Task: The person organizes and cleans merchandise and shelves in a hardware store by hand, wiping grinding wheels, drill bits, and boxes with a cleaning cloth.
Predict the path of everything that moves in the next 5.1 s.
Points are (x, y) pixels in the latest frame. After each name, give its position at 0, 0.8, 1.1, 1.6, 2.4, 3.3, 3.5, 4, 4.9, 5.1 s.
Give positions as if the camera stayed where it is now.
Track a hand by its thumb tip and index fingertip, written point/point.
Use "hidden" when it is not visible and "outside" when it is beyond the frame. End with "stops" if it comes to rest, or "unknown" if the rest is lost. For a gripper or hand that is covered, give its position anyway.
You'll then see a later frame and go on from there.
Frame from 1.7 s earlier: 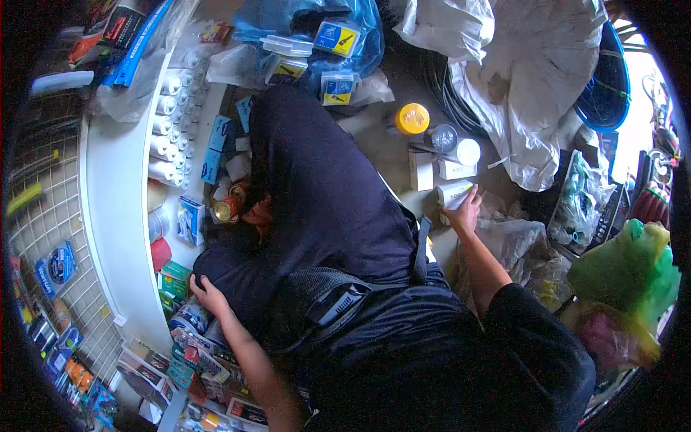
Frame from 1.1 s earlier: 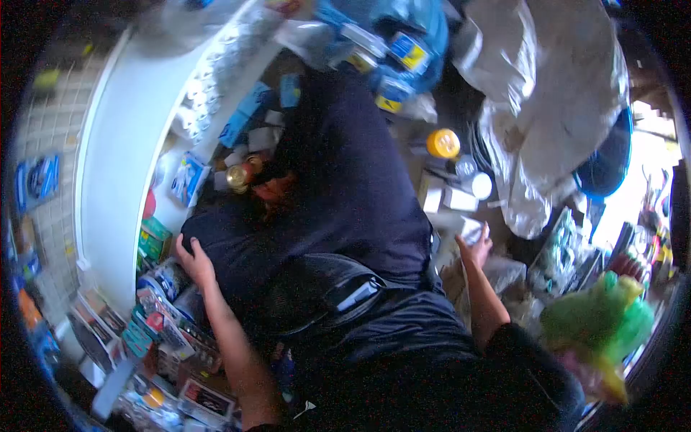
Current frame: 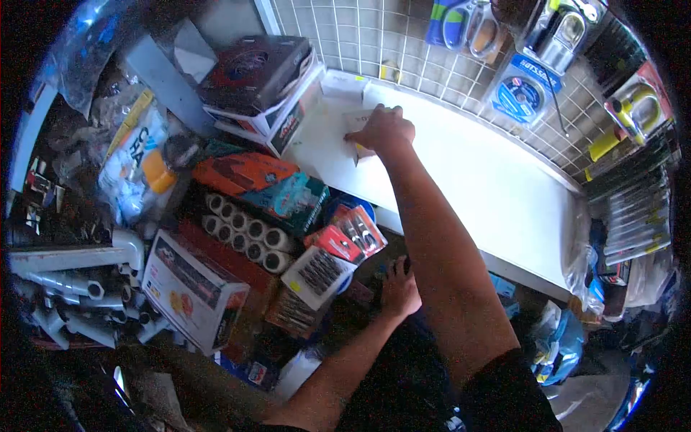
small white 304 box: (362, 132) (333, 120) (326, 117) (324, 120) (324, 118) hidden hidden hidden hidden hidden
small white 304 box: outside outside outside outside outside outside outside outside outside (534, 406)
left hand: (427, 278)/(417, 256) (427, 282)/(418, 261) (426, 284)/(414, 263) (429, 286)/(417, 262) (434, 284)/(424, 258) (430, 283)/(428, 268) (422, 276)/(420, 260) (422, 275)/(419, 258) (478, 354)/(484, 339) (505, 405)/(518, 379)
right hand: (343, 139)/(377, 115) (331, 131)/(358, 116) (327, 128)/(358, 109) (339, 144)/(359, 115) (337, 138)/(357, 117) (519, 400)/(512, 405) outside outside outside/(498, 427) (518, 418)/(522, 392)

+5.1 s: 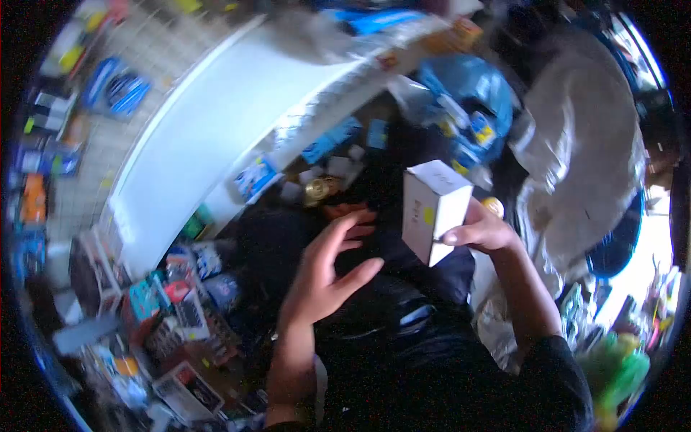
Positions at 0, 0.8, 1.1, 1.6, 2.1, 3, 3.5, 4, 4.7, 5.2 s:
small white 304 box: (434, 212) (124, 262) (133, 258) stops
small white 304 box: hidden hidden hidden hidden hidden hidden hidden (382, 242) (282, 247) (292, 253)
left hand: (374, 260)/(360, 214) (123, 273)/(123, 256) (129, 265)/(129, 261) (127, 261)/(132, 258) (136, 250)/(135, 254) (131, 253)/(133, 253) (160, 256)/(146, 249) (295, 276)/(283, 248) (291, 258)/(273, 244) (271, 268)/(256, 242)
right hand: (443, 241)/(420, 203) (339, 222)/(336, 195) (427, 198)/(427, 182) (464, 242)/(464, 234) (448, 242)/(448, 236) (444, 244)/(443, 239) (442, 238)/(443, 230) (411, 269)/(393, 231) (299, 268)/(288, 232) (314, 265)/(295, 235)

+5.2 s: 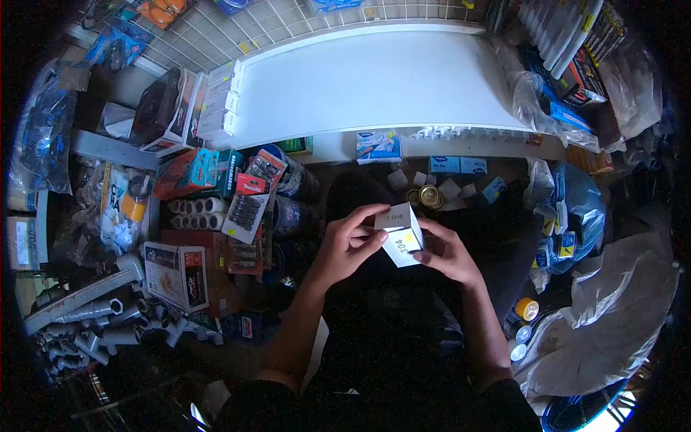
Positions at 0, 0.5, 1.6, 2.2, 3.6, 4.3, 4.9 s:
left hand: (385, 235)/(384, 205) (378, 218)/(376, 227) (396, 240)/(397, 195) (387, 237)/(405, 226) (399, 248)/(402, 238) (396, 226)/(395, 219) (388, 228)/(388, 222)
right hand: (413, 258)/(411, 222) (409, 266)/(407, 226) (405, 258)/(408, 218) (415, 245)/(410, 212) (416, 242)/(413, 207) (417, 246)/(412, 206) (412, 247)/(409, 209)

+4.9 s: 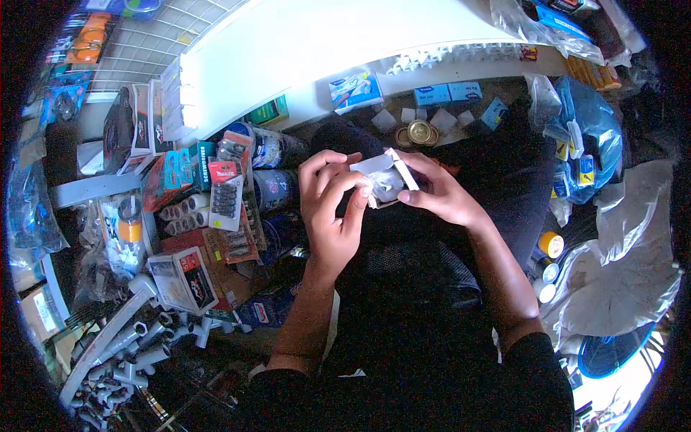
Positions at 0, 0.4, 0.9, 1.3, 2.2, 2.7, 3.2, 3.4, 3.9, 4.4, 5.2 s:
small white 304 box: (387, 181) (390, 185) (394, 193) (387, 193) (386, 195) (384, 195) (384, 201) (389, 190) (395, 192) (394, 196) (385, 200)
metal part in clear plastic bag: (383, 185) (375, 174) (359, 168) (349, 165) (362, 179) hidden hidden hidden hidden hidden hidden
left hand: (363, 184)/(360, 177) (351, 167)/(349, 158) (317, 144)/(312, 138) (310, 144)/(307, 138) (339, 163)/(338, 152) (371, 204)/(374, 186) (367, 185)/(364, 175) (374, 167)/(371, 156) (378, 162)/(373, 150) (389, 189)/(383, 168) (349, 170)/(332, 127)
right hand: (400, 200)/(390, 154) (399, 183)/(390, 170) (397, 196)/(394, 180) (397, 217)/(392, 180) (399, 221)/(390, 182) (401, 220)/(386, 183) (399, 213)/(387, 182) (403, 199)/(391, 172) (405, 205)/(396, 153) (406, 211)/(398, 153) (399, 221)/(389, 158)

